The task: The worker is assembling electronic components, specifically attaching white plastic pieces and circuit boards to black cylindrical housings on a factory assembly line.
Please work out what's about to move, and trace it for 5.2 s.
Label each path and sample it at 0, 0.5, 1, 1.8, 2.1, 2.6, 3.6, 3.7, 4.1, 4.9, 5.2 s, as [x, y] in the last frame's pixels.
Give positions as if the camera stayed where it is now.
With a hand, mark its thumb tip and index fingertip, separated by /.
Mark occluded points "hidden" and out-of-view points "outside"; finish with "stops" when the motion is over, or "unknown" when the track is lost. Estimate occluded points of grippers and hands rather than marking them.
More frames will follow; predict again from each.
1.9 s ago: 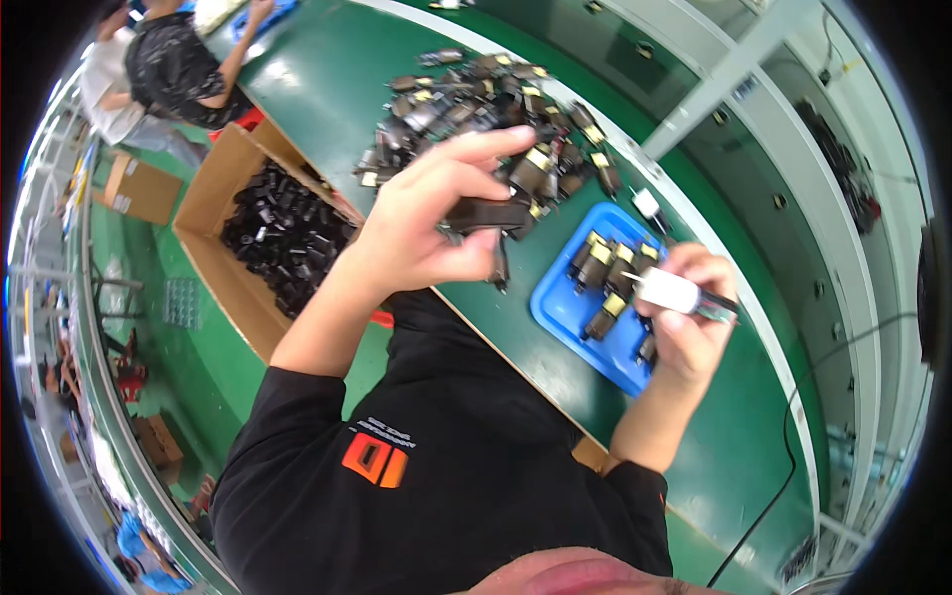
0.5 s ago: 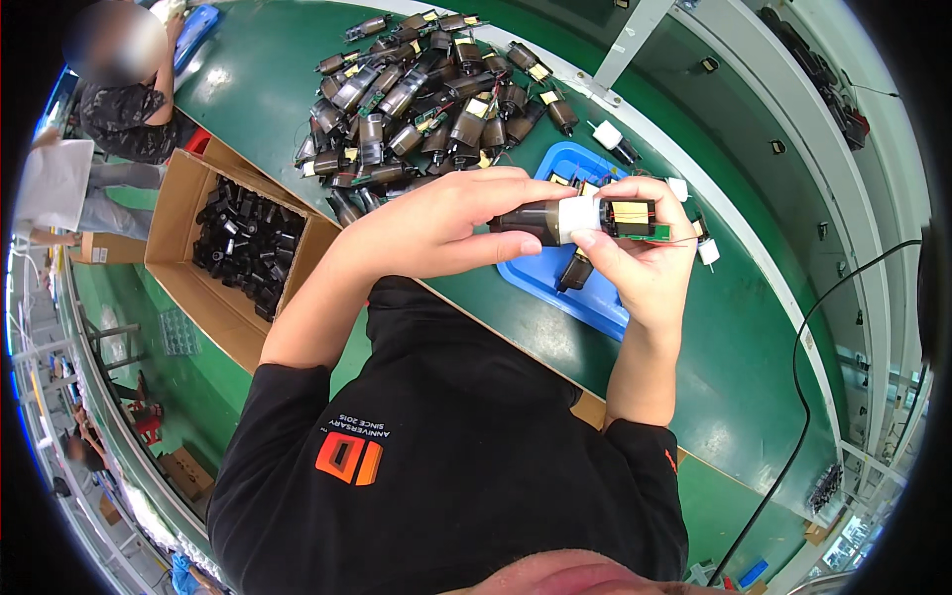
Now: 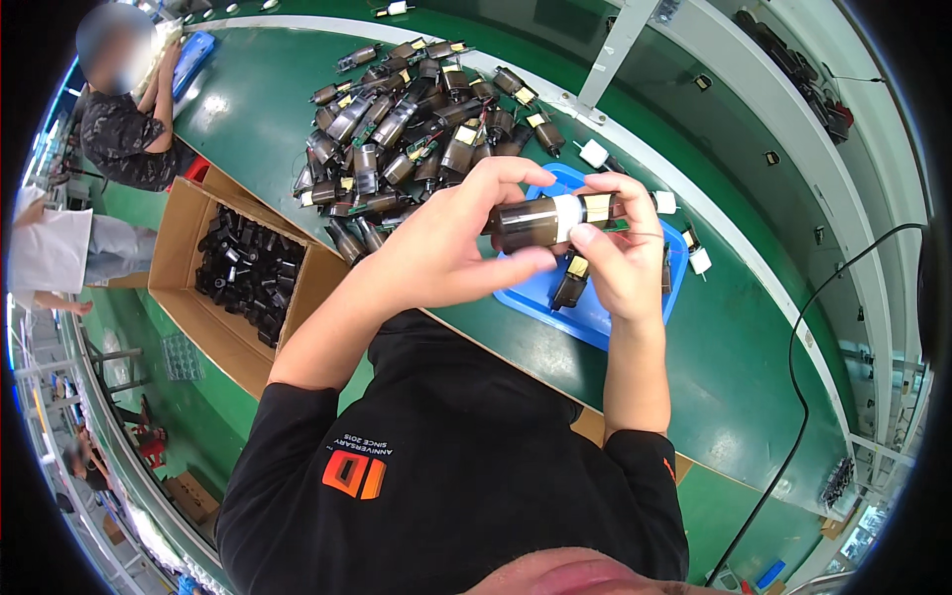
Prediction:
dark translucent housing: [525, 225] [600, 267] [602, 258] [611, 259] [615, 259] [610, 250] [581, 270] [594, 279] [623, 254] [692, 148] [700, 158]
white-capped battery and circuit assembly: [586, 211] hidden hidden hidden hidden hidden [591, 203] [601, 208] [612, 191] [702, 147] [712, 157]
left hand: [534, 259]/[540, 181] [587, 293]/[624, 226] [584, 288]/[619, 215] [594, 293]/[628, 219] [596, 297]/[631, 220] [590, 282]/[625, 215] [559, 319]/[580, 142] [567, 335]/[596, 162] [589, 311]/[609, 167] [269, 261]/[259, 241] [294, 290]/[290, 269]
right hand: [576, 231]/[590, 176] [615, 234]/[592, 203] [598, 221]/[583, 206] [615, 231]/[597, 207] [624, 230]/[605, 201] [630, 225]/[591, 189] [552, 300]/[600, 214] [555, 324]/[612, 223] [595, 302]/[627, 198] [684, 153]/[698, 136] [592, 171]/[601, 148]

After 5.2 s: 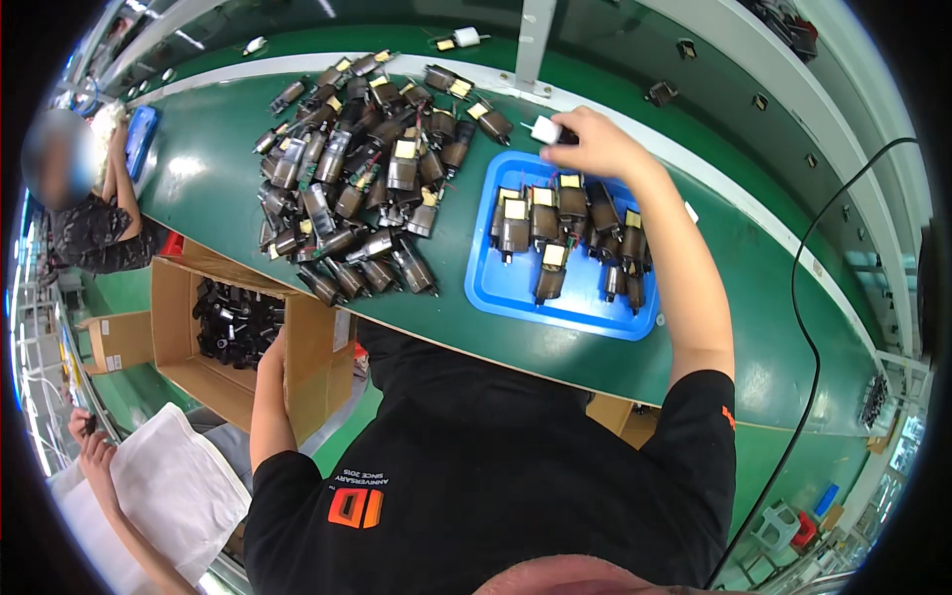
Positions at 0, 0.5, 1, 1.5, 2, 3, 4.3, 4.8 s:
dark translucent housing: hidden hidden hidden [234, 286] [405, 279] [459, 235] [558, 254] [560, 251]
white-capped battery and circuit assembly: [458, 40] [458, 40] [529, 44] [759, 41] [667, 250] [517, 227] hidden hidden
left hand: [296, 331]/[287, 311] [299, 297]/[294, 295] [302, 320]/[288, 322] [241, 299]/[213, 309] [381, 308]/[402, 236] [468, 272]/[454, 219] [551, 282]/[568, 211] [554, 285]/[567, 213]
right hand: [553, 146]/[558, 119] [520, 35]/[520, 31] [533, 49]/[526, 32] [771, 77]/[773, 42] [686, 292]/[657, 150] [512, 238]/[546, 177] [553, 211]/[511, 173] [559, 222]/[516, 192]

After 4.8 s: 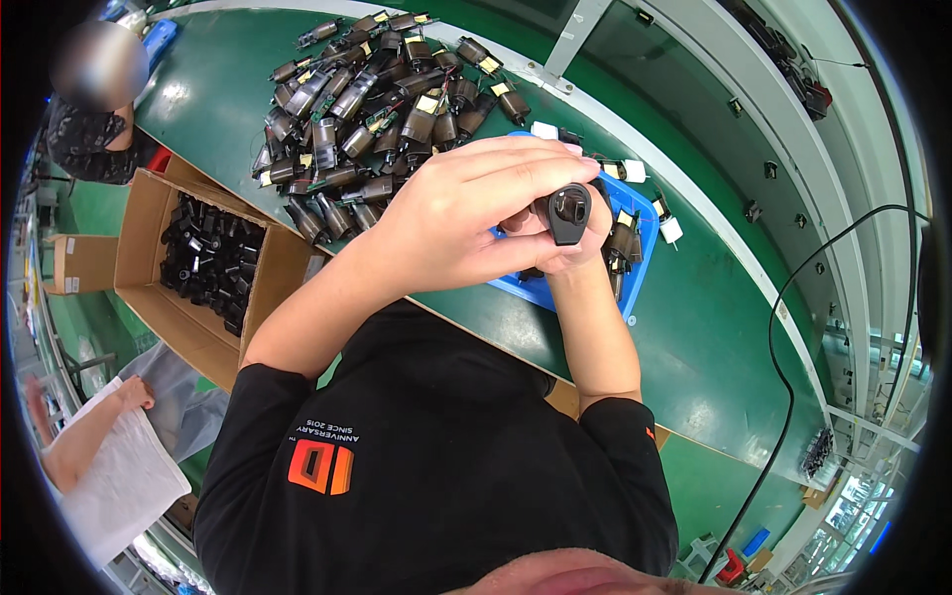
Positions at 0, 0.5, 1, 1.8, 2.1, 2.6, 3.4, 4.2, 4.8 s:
dark translucent housing: [568, 213] [566, 212] [568, 214] [564, 215] [560, 207] [499, 215] [577, 177] [506, 187] [719, 158]
white-capped battery and circuit assembly: hidden hidden hidden hidden hidden hidden [543, 125] [482, 144] hidden
left hand: [558, 242]/[590, 171] [556, 244]/[592, 167] [556, 239]/[590, 171] [554, 239]/[590, 173] [548, 230]/[583, 166] [522, 205]/[564, 153] [545, 244]/[529, 87] [497, 241]/[477, 118] [205, 182]/[197, 165]
right hand: [570, 189]/[534, 155] [561, 182]/[536, 155] [564, 183]/[536, 156] [562, 184]/[535, 160] [564, 185]/[532, 155] [562, 227]/[575, 121] [582, 222]/[571, 116] [501, 231]/[504, 146] [667, 165]/[698, 146]

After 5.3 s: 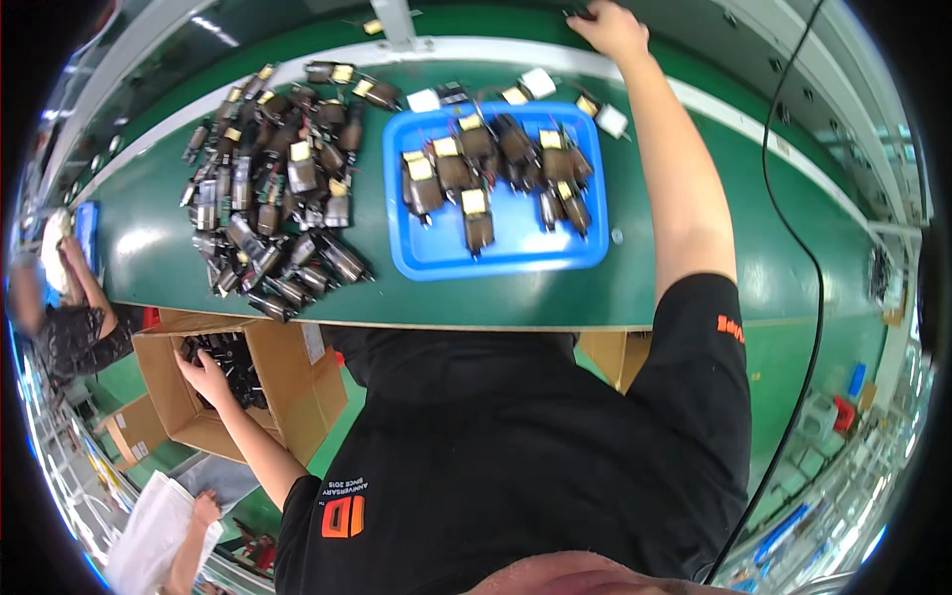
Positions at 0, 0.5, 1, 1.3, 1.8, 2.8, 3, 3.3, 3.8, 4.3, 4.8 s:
dark translucent housing: [576, 12] [550, 25] stops
dark translucent housing: hidden hidden hidden [187, 381] [245, 293] [339, 231] [338, 224] [327, 222] [393, 219] [443, 200] [438, 194]
white-capped battery and circuit assembly: [376, 25] [376, 25] [464, 11] [541, 6] [477, 144] [422, 161] [418, 153] [406, 159] hidden hidden hidden
left hand: [199, 354]/[176, 353] [292, 348]/[274, 333] [291, 347]/[284, 342] [196, 373]/[182, 361] [278, 308]/[211, 281] [358, 252]/[328, 193] [360, 250]/[327, 188] [348, 249]/[315, 186] [418, 247]/[363, 161] [442, 228]/[412, 147] [447, 238]/[408, 143]
right hand: [566, 25]/[587, 14] [465, 1]/outside [456, 22]/[454, 10] [540, 14]/outside [443, 205]/[438, 88] [387, 212]/[386, 135] [376, 208]/[382, 135] [395, 179]/[382, 81] [417, 163]/[373, 140] [444, 147]/[383, 137] [430, 162]/[385, 148]

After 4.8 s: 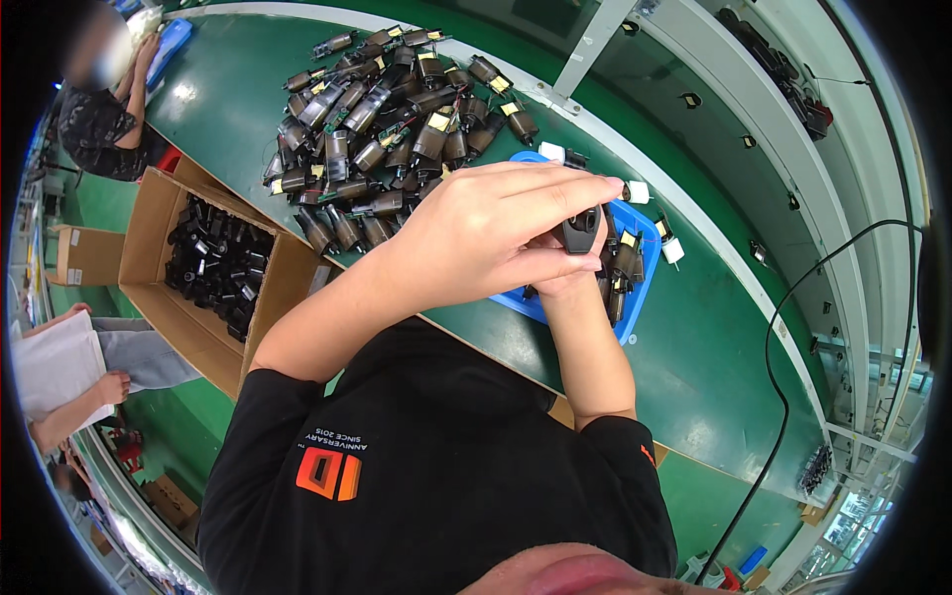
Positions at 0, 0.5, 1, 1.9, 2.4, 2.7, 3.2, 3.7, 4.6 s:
dark translucent housing: [580, 231] [568, 233] [573, 232] [575, 232] [529, 198] [532, 198] [525, 195] [639, 132] [668, 160]
left hand: [579, 264]/[615, 187] [564, 248]/[605, 192] [570, 258]/[607, 192] [571, 257]/[609, 195] [506, 214]/[529, 164] [515, 246]/[514, 102] [513, 258]/[498, 111] [193, 185]/[193, 179] [214, 248]/[210, 247]
right hand: [573, 204]/[544, 171] [578, 206]/[550, 169] [572, 201]/[537, 163] [580, 201]/[547, 161] [486, 240]/[515, 158] [499, 246]/[515, 155] [496, 235]/[513, 159] [643, 140]/[649, 126] [682, 272]/[687, 268]

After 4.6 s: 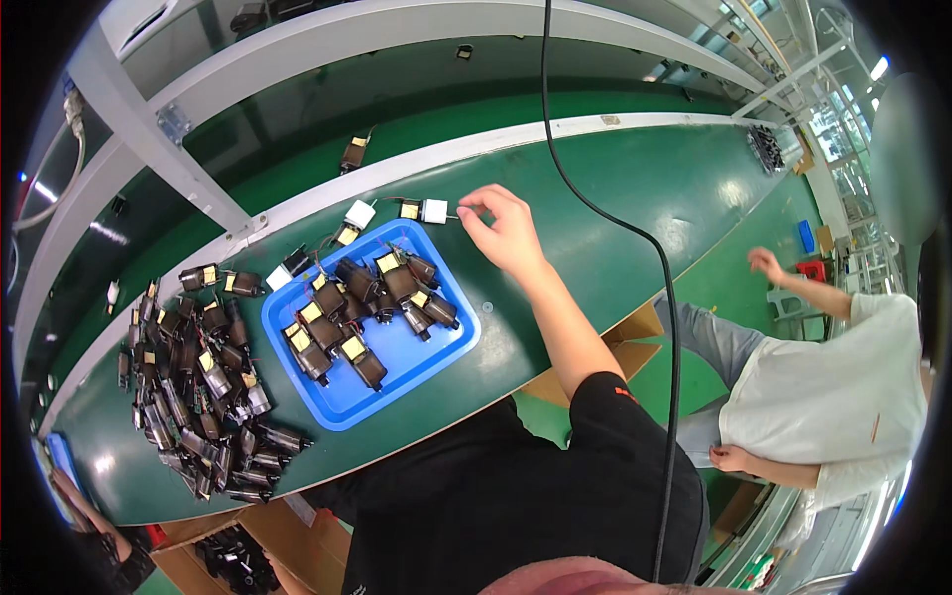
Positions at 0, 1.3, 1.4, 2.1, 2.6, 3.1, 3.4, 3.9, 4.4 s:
dark translucent housing: [353, 158] [371, 173] [365, 171] [402, 343] stops
white-capped battery and circuit assembly: [359, 141] [397, 155] [393, 162] [393, 310] stops
dark translucent housing: hidden hidden hidden [180, 554] [220, 463] [245, 453] [248, 443] [253, 452] [287, 452]
white-capped battery and circuit assembly: [422, 210] [422, 210] [422, 210] [422, 210] [444, 223] [443, 230] [447, 233] [451, 228] [425, 200]
left hand: [233, 542]/[231, 544] [278, 555]/[270, 556] [277, 551]/[269, 552] [178, 555]/[156, 543] [241, 476]/[195, 467] [270, 467]/[230, 444] [268, 463]/[232, 428] [262, 473]/[235, 438] [291, 439]/[281, 427]
right hand: [464, 214]/[465, 203] [403, 162]/[394, 146] [402, 160]/[395, 149] [436, 192]/[428, 178] [455, 216]/[433, 191] [455, 220]/[446, 200] [454, 213]/[447, 186] [452, 236]/[446, 197] [405, 217]/[410, 194]

